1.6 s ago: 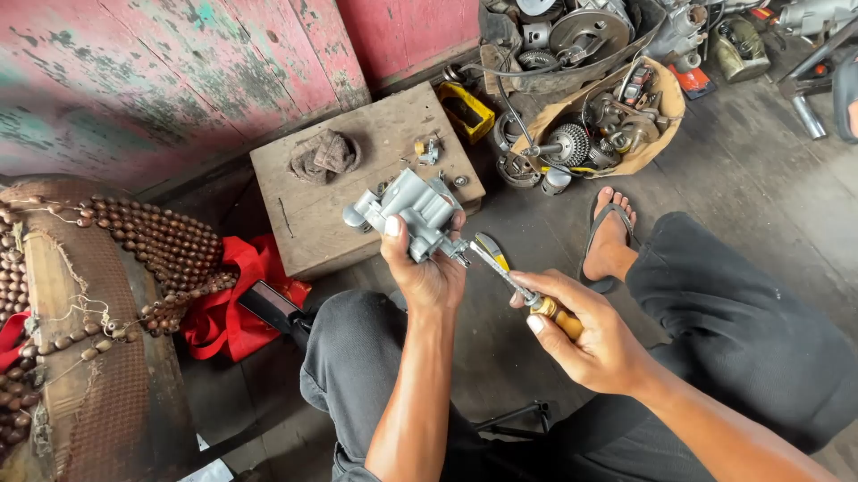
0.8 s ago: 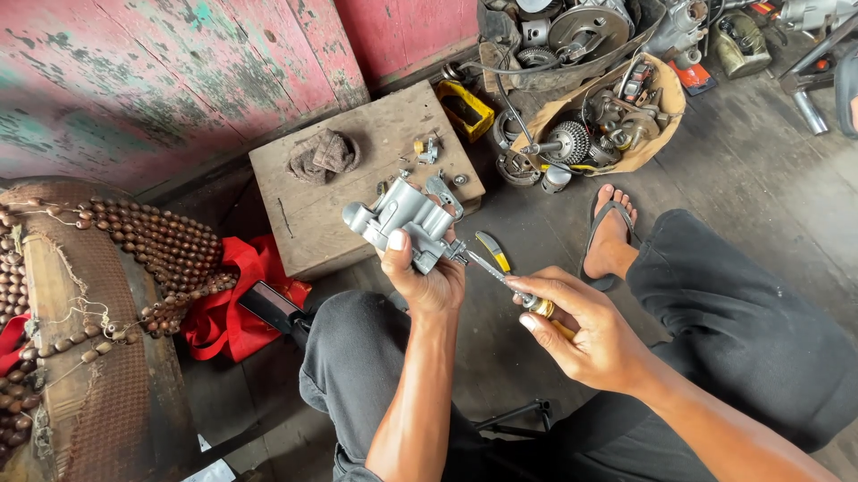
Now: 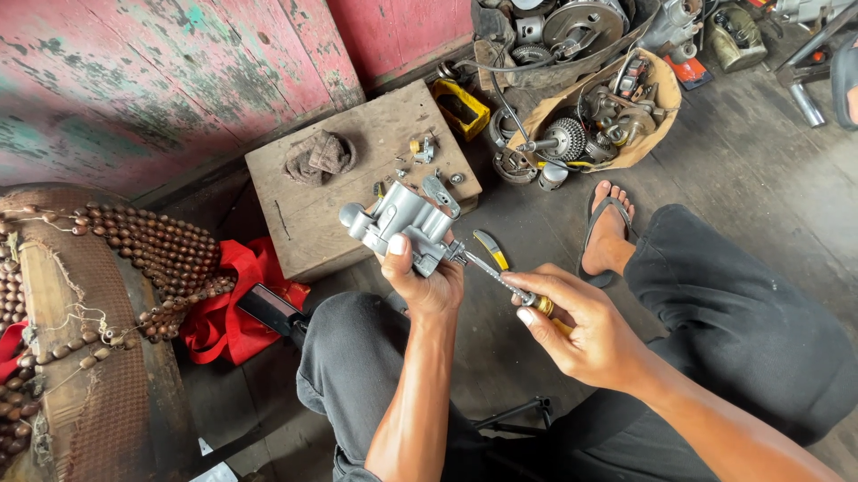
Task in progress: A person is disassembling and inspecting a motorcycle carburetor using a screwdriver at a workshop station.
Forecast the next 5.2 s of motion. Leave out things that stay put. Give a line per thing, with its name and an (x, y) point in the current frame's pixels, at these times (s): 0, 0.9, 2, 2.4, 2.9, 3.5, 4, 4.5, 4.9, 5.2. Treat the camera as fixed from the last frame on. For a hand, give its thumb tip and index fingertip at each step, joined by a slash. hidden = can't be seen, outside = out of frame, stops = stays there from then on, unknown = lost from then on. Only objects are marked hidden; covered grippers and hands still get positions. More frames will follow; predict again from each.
silver metal carburetor body: (410, 228) (440, 214) (480, 228) (497, 241) (494, 249) (466, 247) (457, 243) stops
screwdriver with yellow and brown handle: (530, 297) (564, 256) (568, 247) (576, 254) (576, 258) (616, 258) (612, 265) (607, 270) stops
left hand: (397, 235)/(390, 203) (414, 217)/(400, 207) (487, 259)/(447, 213) (558, 269)/(468, 229) (556, 273)/(474, 246) (527, 265)/(443, 255) (518, 256)/(431, 250) (513, 252)/(432, 248) (513, 256)/(435, 246) (509, 256)/(441, 246)
right hand: (523, 314)/(505, 281) (569, 272)/(565, 247) (557, 264)/(553, 242) (565, 268)/(558, 254) (561, 269)/(552, 259) (612, 272)/(615, 250) (609, 272)/(608, 255) (605, 277)/(602, 261) (612, 281)/(599, 264) (609, 274)/(602, 264)

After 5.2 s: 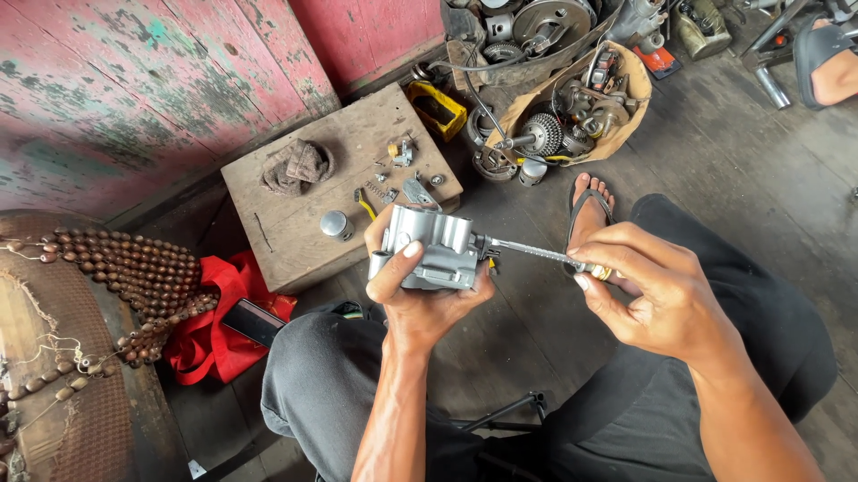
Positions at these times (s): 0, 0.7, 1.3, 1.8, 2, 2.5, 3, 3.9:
silver metal carburetor body: (432, 249) (452, 241) (469, 255) (470, 255) (470, 256) (451, 249) stops
screwdriver with yellow and brown handle: (579, 265) (609, 241) (576, 245) (597, 254) (609, 254) (635, 235) (556, 241) (540, 248)
left hand: (484, 259)/(411, 255) (488, 256)/(428, 230) (495, 269)/(453, 243) (505, 271)/(450, 243) (512, 276)/(451, 246) (498, 270)/(418, 237) (510, 277)/(421, 229) (517, 272)/(408, 226)
right hand: (585, 270)/(576, 260) (621, 252)/(692, 203) (604, 272)/(619, 229) (665, 281)/(659, 227) (669, 275)/(686, 230) (650, 228)/(621, 215) (520, 259)/(509, 236) (517, 258)/(497, 245)

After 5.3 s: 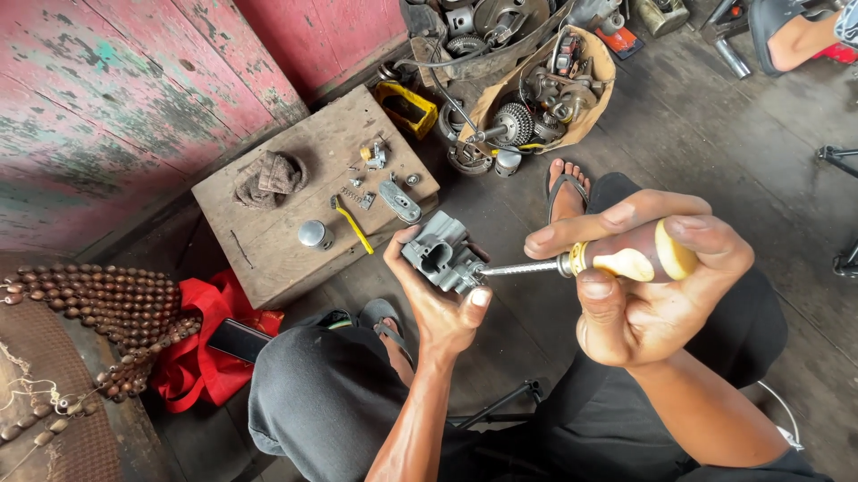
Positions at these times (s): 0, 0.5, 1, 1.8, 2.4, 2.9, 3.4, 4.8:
silver metal carburetor body: (445, 253) (441, 254) (445, 252) (464, 255) (465, 255) (465, 254) (475, 261) (393, 247)
screwdriver with yellow and brown handle: (589, 260) (578, 269) (520, 270) (524, 259) (531, 257) (546, 262) (538, 267) (516, 278)
left hand: (487, 291)/(423, 232) (483, 290)/(421, 235) (477, 276)/(426, 232) (485, 277)/(452, 236) (485, 277)/(454, 236) (488, 276)/(452, 233) (499, 282)/(460, 236) (396, 248)/(360, 236)
right hand: (602, 266)/(674, 233) (572, 269)/(666, 269) (542, 293)/(563, 268) (519, 285)/(568, 260) (553, 279)/(568, 270) (567, 291)/(576, 275) (535, 290)/(540, 271) (521, 295)/(528, 278)

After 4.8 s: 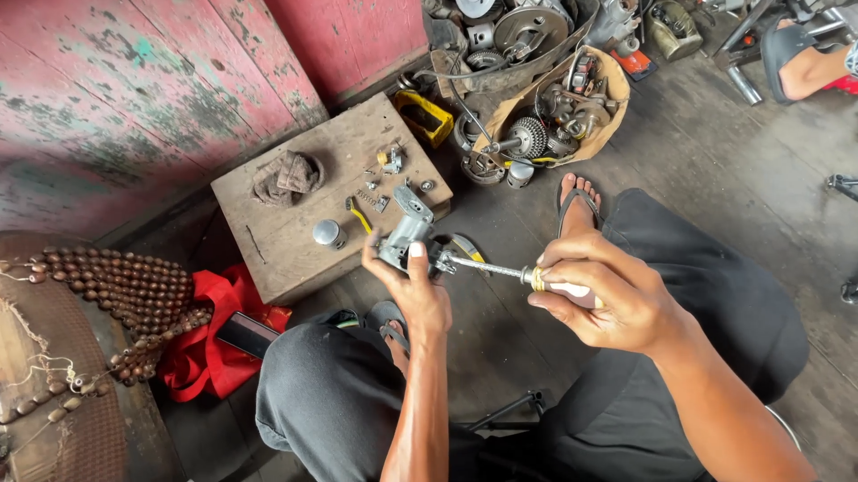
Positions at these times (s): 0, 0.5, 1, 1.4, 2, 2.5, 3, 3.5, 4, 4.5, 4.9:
silver metal carburetor body: (409, 245) (388, 257) (382, 265) (384, 268) (374, 267) (419, 291) (416, 344) (434, 330) (468, 225) (491, 209) (501, 192)
screwdriver with yellow and brown handle: (531, 276) (510, 283) (505, 296) (507, 300) (528, 272) (503, 256) (482, 375) (524, 376) (558, 269) (577, 232) (588, 207)
left hand: (412, 246)/(376, 233) (371, 269)/(354, 242) (379, 264)/(356, 254) (381, 267)/(358, 259) (358, 272)/(340, 256) (381, 287)/(406, 251) (373, 328)/(409, 286) (396, 291)/(446, 207) (426, 204)/(457, 163) (446, 191)/(468, 175) (444, 173)/(485, 156)
right hand: (535, 292)/(543, 276) (519, 293)/(509, 279) (512, 306)/(501, 292) (512, 311)/(506, 298) (527, 280)/(520, 258) (505, 275)/(496, 255) (429, 412)/(463, 371) (438, 400)/(488, 374) (481, 278)/(536, 264) (512, 245)/(562, 229) (526, 224)/(577, 208)

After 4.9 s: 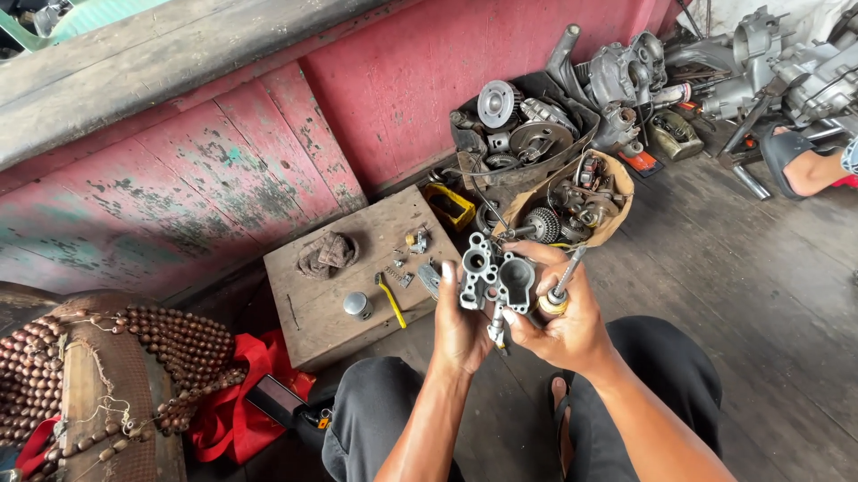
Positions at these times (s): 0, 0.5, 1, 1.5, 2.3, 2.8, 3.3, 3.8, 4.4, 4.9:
silver metal carburetor body: (493, 278) (498, 260) (501, 253) (497, 254) (504, 248) (509, 243) (514, 238) (515, 238) (510, 238) (499, 245)
screwdriver with yellow and brown handle: (556, 295) (561, 272) (567, 257) (553, 253) (549, 249) (550, 251) (551, 256) (551, 257) (546, 258) (538, 257)
left hand: (450, 261)/(486, 248) (445, 281)/(478, 249) (472, 288)/(480, 250) (472, 287)/(472, 263) (488, 273)/(488, 248) (498, 271)/(483, 265) (447, 261)/(425, 231) (473, 262)/(464, 255) (506, 274)/(486, 247) (481, 273)/(481, 242)
right hand: (508, 305)/(547, 294) (521, 284)/(553, 279) (534, 270)/(552, 269) (526, 267)/(531, 245) (549, 253)/(531, 248) (552, 252)/(532, 256) (556, 241)/(551, 271) (561, 238)/(555, 269) (548, 244)/(542, 270) (532, 252)/(518, 252)

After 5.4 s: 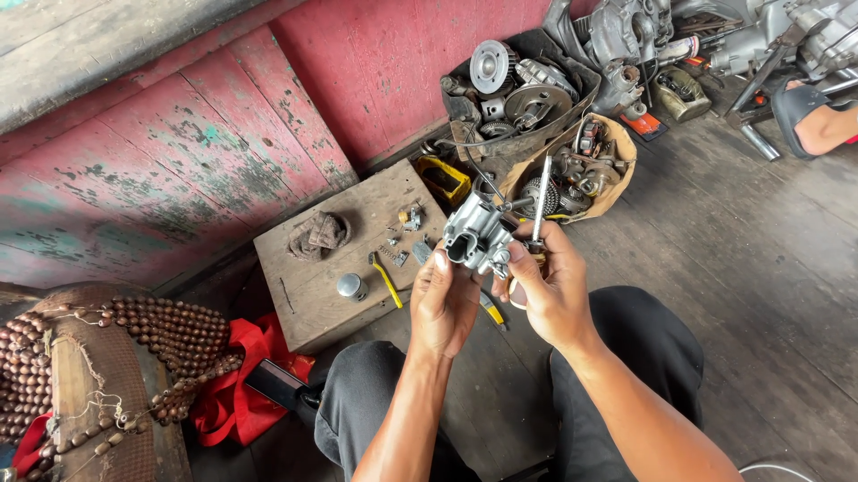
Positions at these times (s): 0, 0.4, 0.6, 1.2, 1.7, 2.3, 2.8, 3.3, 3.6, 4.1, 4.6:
silver metal carburetor body: (479, 236) (480, 235) (482, 230) (488, 230) (474, 240) (485, 242) (480, 248) (476, 249) (476, 250) (496, 237) (505, 232)
screwdriver with yellow and brown handle: (536, 238) (537, 238) (541, 236) (546, 241) (514, 263) (525, 263) (532, 277) (527, 280) (529, 281) (558, 239) (566, 232)
left hand: (443, 255)/(467, 234) (436, 251)/(451, 244) (424, 240)/(440, 229) (439, 254)/(438, 217) (475, 275)/(470, 235) (412, 258)/(419, 211) (436, 263)/(446, 213) (435, 261)/(446, 211) (435, 263)/(442, 215) (446, 252)/(452, 208) (475, 276)/(463, 251)
right hand: (510, 249)/(506, 239) (514, 248)/(509, 236) (514, 248)/(512, 235) (504, 254)/(517, 237) (485, 270)/(500, 260) (498, 279)/(514, 265) (490, 287)/(505, 269) (485, 291)/(500, 271) (487, 293)/(503, 273) (531, 261)/(534, 245) (543, 251)/(543, 235)

